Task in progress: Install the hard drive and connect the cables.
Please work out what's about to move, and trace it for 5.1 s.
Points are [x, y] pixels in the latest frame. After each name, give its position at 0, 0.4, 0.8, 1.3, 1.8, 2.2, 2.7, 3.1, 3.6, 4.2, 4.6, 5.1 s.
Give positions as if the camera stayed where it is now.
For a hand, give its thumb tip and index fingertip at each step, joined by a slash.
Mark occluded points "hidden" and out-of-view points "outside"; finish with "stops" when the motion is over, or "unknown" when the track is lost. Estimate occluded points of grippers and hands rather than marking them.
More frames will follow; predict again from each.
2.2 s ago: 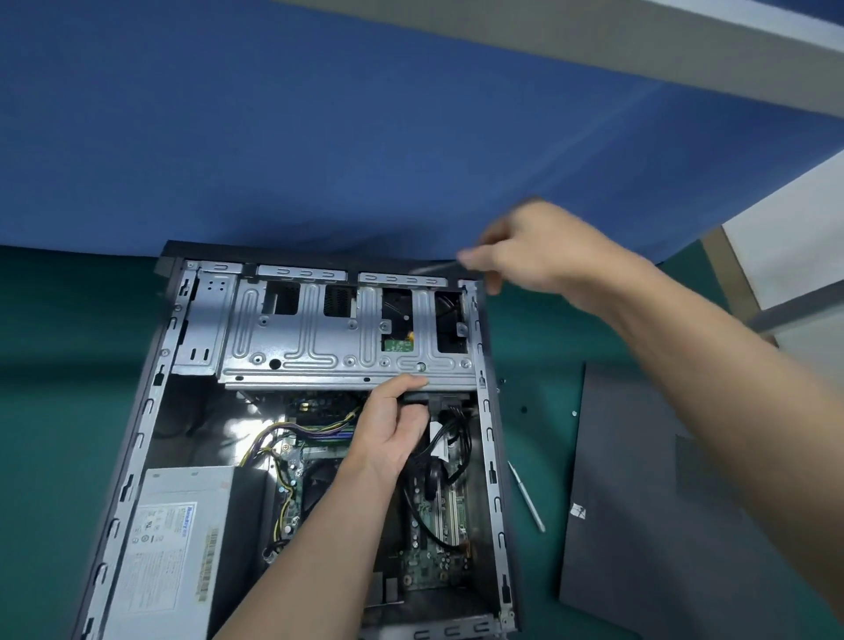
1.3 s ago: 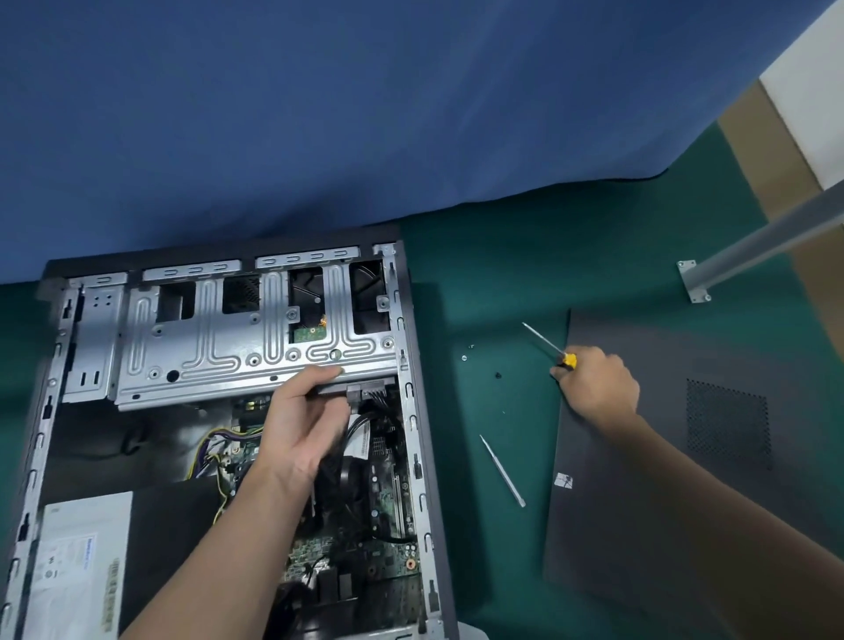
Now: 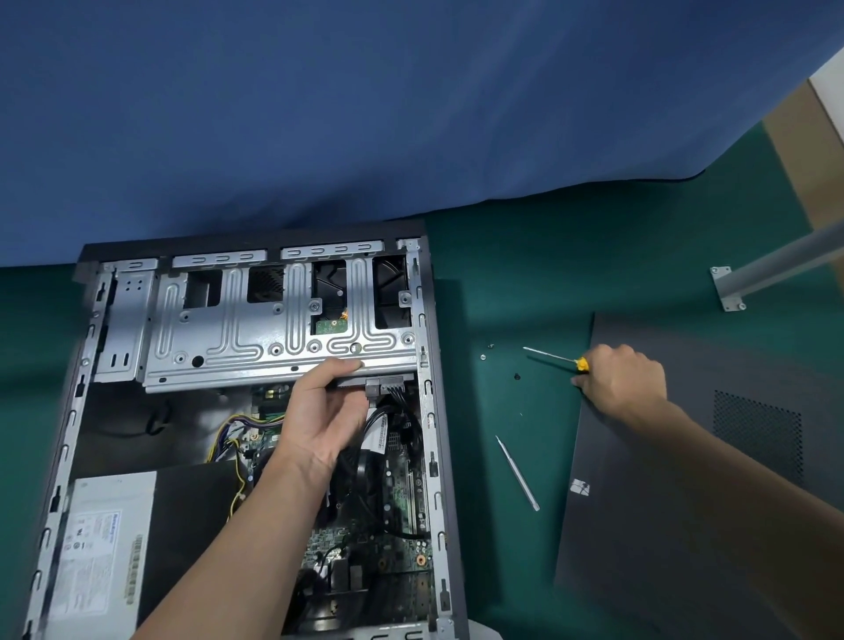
yellow-handled screwdriver: [580, 364] [582, 363] [589, 368] [598, 363] [590, 363] [502, 305] [448, 299] [430, 309] [427, 297] [422, 288] [412, 298] [409, 310]
dark gray case side panel: [712, 482] [710, 477] [729, 482] [726, 483] [724, 479] [669, 516] stops
small silver screw: hidden hidden hidden hidden hidden hidden [387, 317] [373, 309] [370, 331] [406, 336] [406, 339] hidden
left hand: [371, 369]/[357, 361] [369, 370]/[357, 365] [369, 368]/[359, 361] [371, 368]/[362, 360] [371, 370]/[361, 360] [369, 366]/[356, 364] [320, 339]/[316, 367] [370, 316]/[373, 302] [371, 338]/[369, 318] [361, 347]/[382, 362] [380, 364]/[384, 363] [381, 364]/[379, 368]
right hand: [579, 373]/[594, 373] [596, 368]/[601, 365] [592, 378]/[606, 378] [586, 377]/[609, 377] [579, 375]/[595, 382] [452, 322]/[455, 323] [385, 320]/[394, 321] [375, 315]/[380, 327] [364, 337]/[374, 338] [401, 328]/[409, 329] stops

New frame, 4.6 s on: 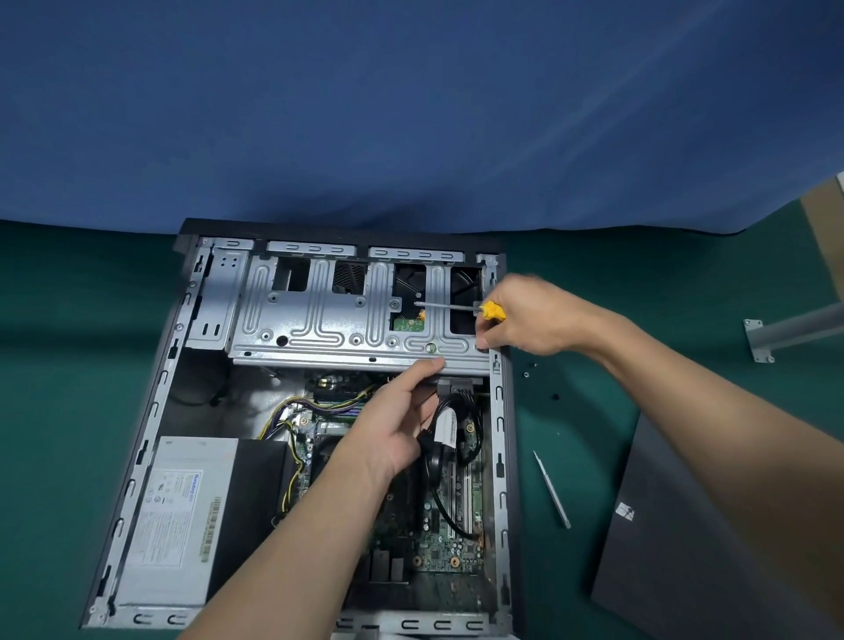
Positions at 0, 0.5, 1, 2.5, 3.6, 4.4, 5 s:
yellow-handled screwdriver: [489, 309] [483, 320] [471, 353] [516, 309] [509, 304] [495, 306] [495, 315]
right hand: [475, 343]/[486, 342] [475, 341]/[482, 342] [507, 359]/[503, 365] [507, 293]/[515, 300] [500, 309]/[500, 311] [479, 280]/[515, 276] [474, 285]/[522, 264]

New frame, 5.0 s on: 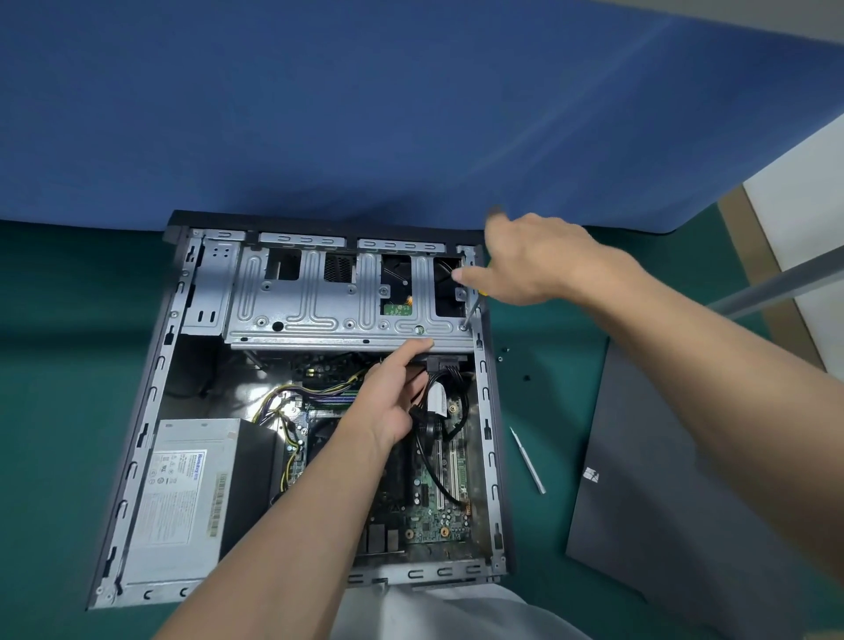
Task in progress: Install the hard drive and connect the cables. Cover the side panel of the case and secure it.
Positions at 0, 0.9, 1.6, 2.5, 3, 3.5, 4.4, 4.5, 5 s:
yellow-handled screwdriver: [480, 293] [487, 293] [483, 294] [466, 316] [503, 304] [529, 497] [515, 549] stops
dark gray case side panel: [699, 482] [699, 482] [699, 482] [699, 482] [699, 482] [699, 482] [712, 506] [714, 509] [743, 517]
left hand: [439, 340]/[426, 345] [439, 342]/[430, 347] [441, 344]/[434, 348] [439, 342]/[433, 346] [435, 340]/[427, 359] [496, 453]/[450, 390] [511, 528]/[506, 451] [509, 531]/[505, 450] [515, 535]/[507, 452]
right hand: [460, 267]/[502, 248] [477, 267]/[512, 262] [476, 264]/[511, 258] [475, 276]/[478, 276] [514, 280]/[545, 291] [536, 511]/[532, 508] [602, 561]/[606, 566] [608, 560]/[599, 559] [673, 547]/[666, 521]

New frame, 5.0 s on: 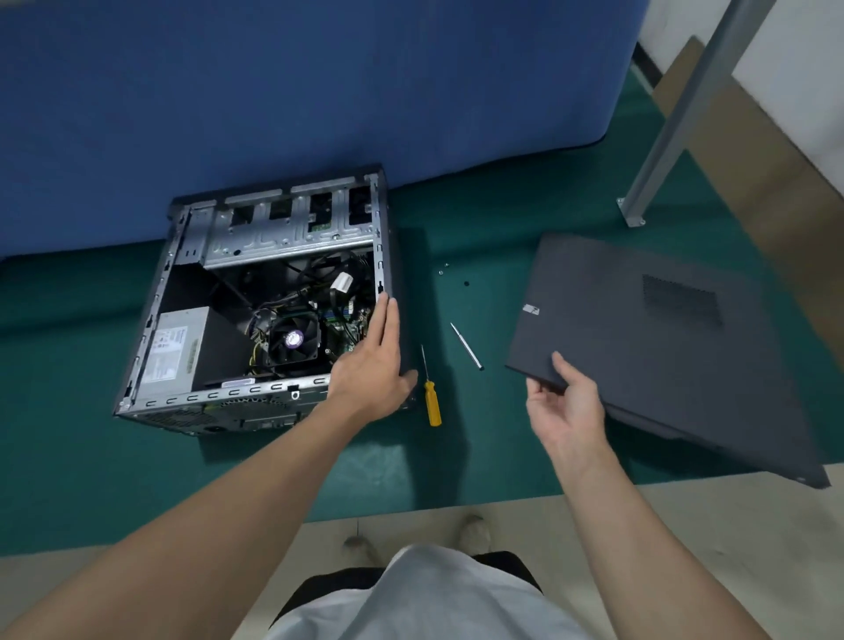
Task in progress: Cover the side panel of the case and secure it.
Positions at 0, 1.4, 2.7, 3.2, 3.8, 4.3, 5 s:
dark gray case side panel: [653, 343] [240, 301] [258, 309] [262, 294] [267, 294] [262, 297] [249, 296]
left hand: [415, 367]/[390, 296] [108, 344]/[121, 320] [179, 365]/[137, 332] [189, 327]/[149, 299] [195, 318]/[160, 291] [180, 341]/[152, 319] [164, 410]/[134, 389]
right hand: [545, 352]/[553, 344] [334, 365]/[337, 342] [293, 347]/[332, 305] [298, 316]/[340, 274] [303, 313]/[336, 273] [316, 333]/[361, 296] [326, 390]/[402, 338]

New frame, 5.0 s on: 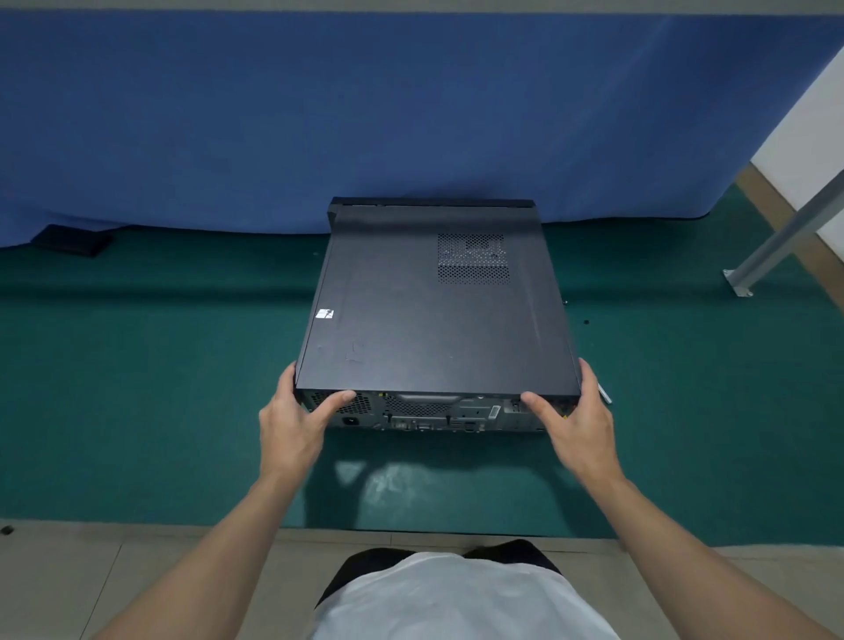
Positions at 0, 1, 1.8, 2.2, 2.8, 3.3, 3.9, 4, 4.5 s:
left hand: [351, 387]/[300, 364] [366, 388]/[310, 345] [354, 384]/[311, 361] [355, 387]/[313, 359] [345, 390]/[318, 357] [337, 394]/[316, 364] [340, 398]/[321, 368] [334, 393]/[315, 361] [325, 384]/[314, 369]
right hand: [522, 393]/[575, 357] [454, 398]/[450, 416] [424, 387]/[422, 401] [427, 387]/[423, 399] [552, 377]/[592, 390] [546, 377]/[558, 357] [535, 392]/[550, 364] [535, 395]/[558, 359] [537, 392]/[574, 359]

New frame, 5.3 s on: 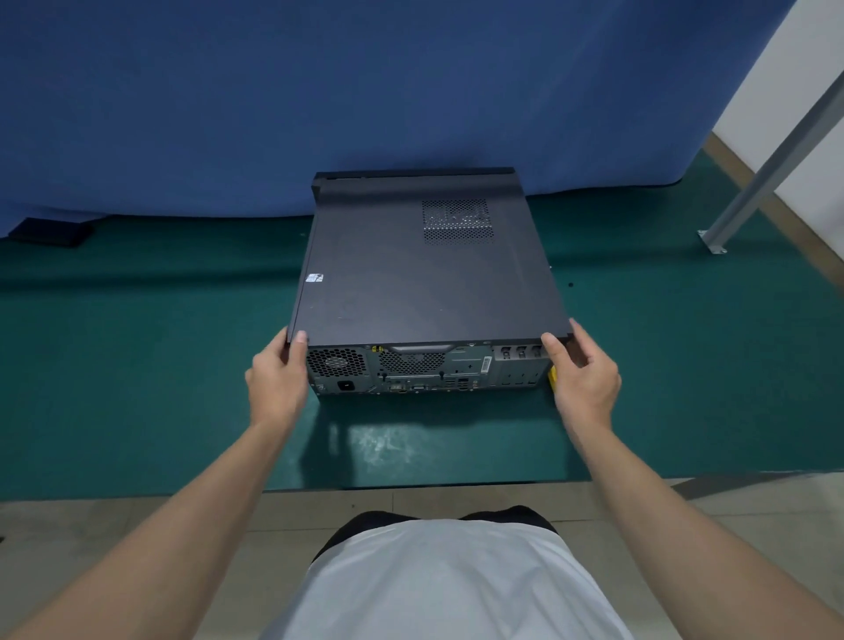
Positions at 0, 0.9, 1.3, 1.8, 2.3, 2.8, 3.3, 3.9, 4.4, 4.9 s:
dark gray case side panel: [425, 256] [424, 249] [421, 239] [420, 210] [381, 172] [381, 140] stops
black cable with white label: hidden hidden hidden hidden [498, 215] [492, 243] [488, 264] [493, 271] [500, 265] [504, 271]
left hand: [299, 331]/[309, 343] [323, 333]/[291, 328] [305, 297]/[291, 313] [295, 273]/[296, 276] [332, 277]/[347, 210] [318, 239]/[342, 191] [326, 231]/[352, 190] [329, 228]/[355, 193] [320, 228]/[348, 191] [316, 230]/[346, 187]
right hand: [544, 334]/[572, 318] [458, 332]/[462, 357] [411, 315]/[415, 328] [408, 275]/[441, 265] [373, 212]/[397, 200] [466, 250]/[488, 206] [479, 282]/[479, 273] [492, 314]/[479, 319] [489, 313]/[492, 315] [506, 312]/[499, 320]

